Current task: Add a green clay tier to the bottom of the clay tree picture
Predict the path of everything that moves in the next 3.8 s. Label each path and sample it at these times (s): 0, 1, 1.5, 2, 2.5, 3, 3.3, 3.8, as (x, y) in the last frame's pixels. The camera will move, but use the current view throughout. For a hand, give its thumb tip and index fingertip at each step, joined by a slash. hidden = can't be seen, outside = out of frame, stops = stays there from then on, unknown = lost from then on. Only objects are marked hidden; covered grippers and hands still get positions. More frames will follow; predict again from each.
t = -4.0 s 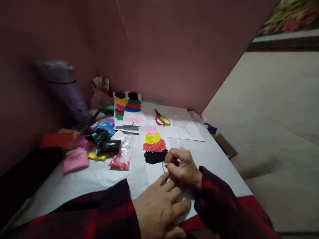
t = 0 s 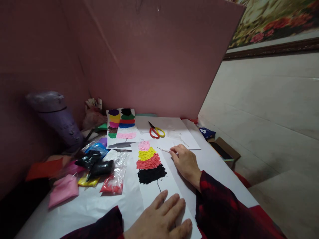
white paper with clay tree picture: (155, 185) (155, 185) (155, 186) (159, 177) (158, 177) stops
left hand: (184, 235)/(192, 221) (184, 235)/(192, 221) (185, 236)/(192, 222) (185, 236)/(189, 222) (186, 237)/(189, 225) outside/(187, 226) stops
right hand: (171, 152)/(169, 153) (166, 156)/(164, 158) (164, 159)/(169, 164) (169, 152)/(173, 154) (169, 151)/(173, 153) (167, 153)/(172, 154) (168, 153)/(173, 155) (167, 155)/(171, 157)

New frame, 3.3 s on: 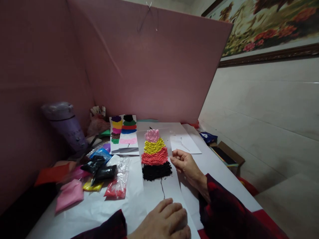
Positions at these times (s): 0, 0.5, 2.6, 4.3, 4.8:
white paper with clay tree picture: (159, 182) (159, 183) (160, 187) stops
right hand: (169, 157)/(174, 159) (168, 159)/(173, 161) (168, 160)/(170, 161) stops

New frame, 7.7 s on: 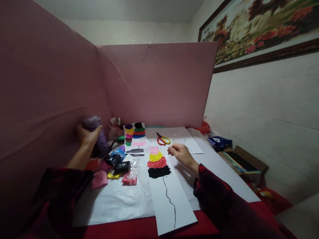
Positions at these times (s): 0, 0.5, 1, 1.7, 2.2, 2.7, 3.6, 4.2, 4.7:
plastic bag of green clay: (121, 138) (121, 138) (130, 140) (146, 144) (160, 156) stops
left hand: (100, 125)/(96, 121) (117, 127)/(114, 125) unknown
right hand: (169, 146)/(169, 150) (166, 147)/(164, 150) (165, 152)/(164, 155) (163, 154)/(161, 147) (162, 153)/(161, 151) (161, 153)/(161, 152) (162, 152)/(161, 152) (162, 152)/(161, 152) (161, 155)/(161, 152)

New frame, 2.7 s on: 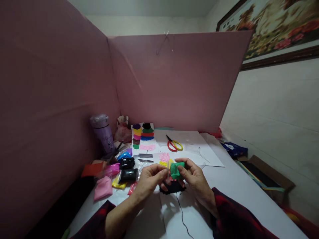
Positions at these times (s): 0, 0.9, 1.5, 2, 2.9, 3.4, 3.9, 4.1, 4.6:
plastic bag of green clay: (176, 170) (176, 171) (176, 171) (176, 172) (170, 169) (167, 168) (166, 168) (165, 168) (168, 169)
left hand: (170, 169)/(169, 174) (169, 170)/(171, 174) (170, 171)/(170, 176) (170, 170)/(167, 176) (167, 179)/(168, 188) (168, 181)/(168, 190) (171, 180)/(169, 188) (169, 180)/(167, 188) (167, 184)/(164, 191)
right hand: (178, 165)/(176, 162) (179, 165)/(176, 162) (178, 165)/(176, 162) (177, 168)/(176, 163) (177, 182)/(176, 190) (175, 183)/(174, 189) (175, 184)/(173, 190) (174, 184)/(172, 189) (175, 185)/(174, 192)

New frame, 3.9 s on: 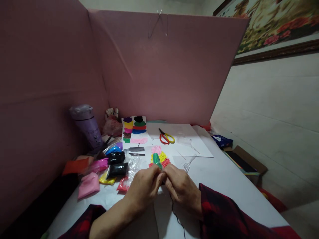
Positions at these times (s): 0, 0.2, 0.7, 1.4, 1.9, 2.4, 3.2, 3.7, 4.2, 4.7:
plastic bag of green clay: (157, 161) (156, 161) (159, 162) (154, 163) (160, 167) (158, 168) (157, 172) stops
left hand: (162, 173)/(160, 181) (160, 173)/(158, 182) (157, 177)/(155, 184) (158, 174)/(154, 184) (156, 168)/(155, 170) (160, 165)/(158, 160) (163, 169)/(160, 169) (159, 163)/(157, 164) stops
right hand: (165, 177)/(164, 183) (165, 177)/(163, 182) (165, 177)/(164, 185) (166, 177)/(156, 168) (168, 169)/(162, 166) (165, 171)/(163, 165) (163, 177)/(162, 176) (163, 178)/(163, 177) (162, 173)/(160, 168) (161, 177)/(160, 172)

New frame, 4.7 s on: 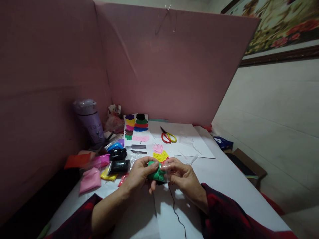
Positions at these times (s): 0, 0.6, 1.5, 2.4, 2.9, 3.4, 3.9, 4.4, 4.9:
left hand: (162, 161)/(159, 165) (161, 160)/(157, 160) (162, 166)/(163, 166) (161, 160)/(157, 160) (165, 163)/(158, 163) (162, 161)/(155, 162) (162, 161)/(156, 162) (160, 158)/(155, 158) (161, 161)/(157, 160)
right hand: (164, 175)/(163, 171) (167, 173)/(163, 172) (165, 176)/(166, 178) (166, 175)/(164, 175) (167, 175)/(169, 179) (168, 173)/(163, 168) (168, 172)/(167, 176) (167, 167)/(166, 174) (164, 171)/(168, 178)

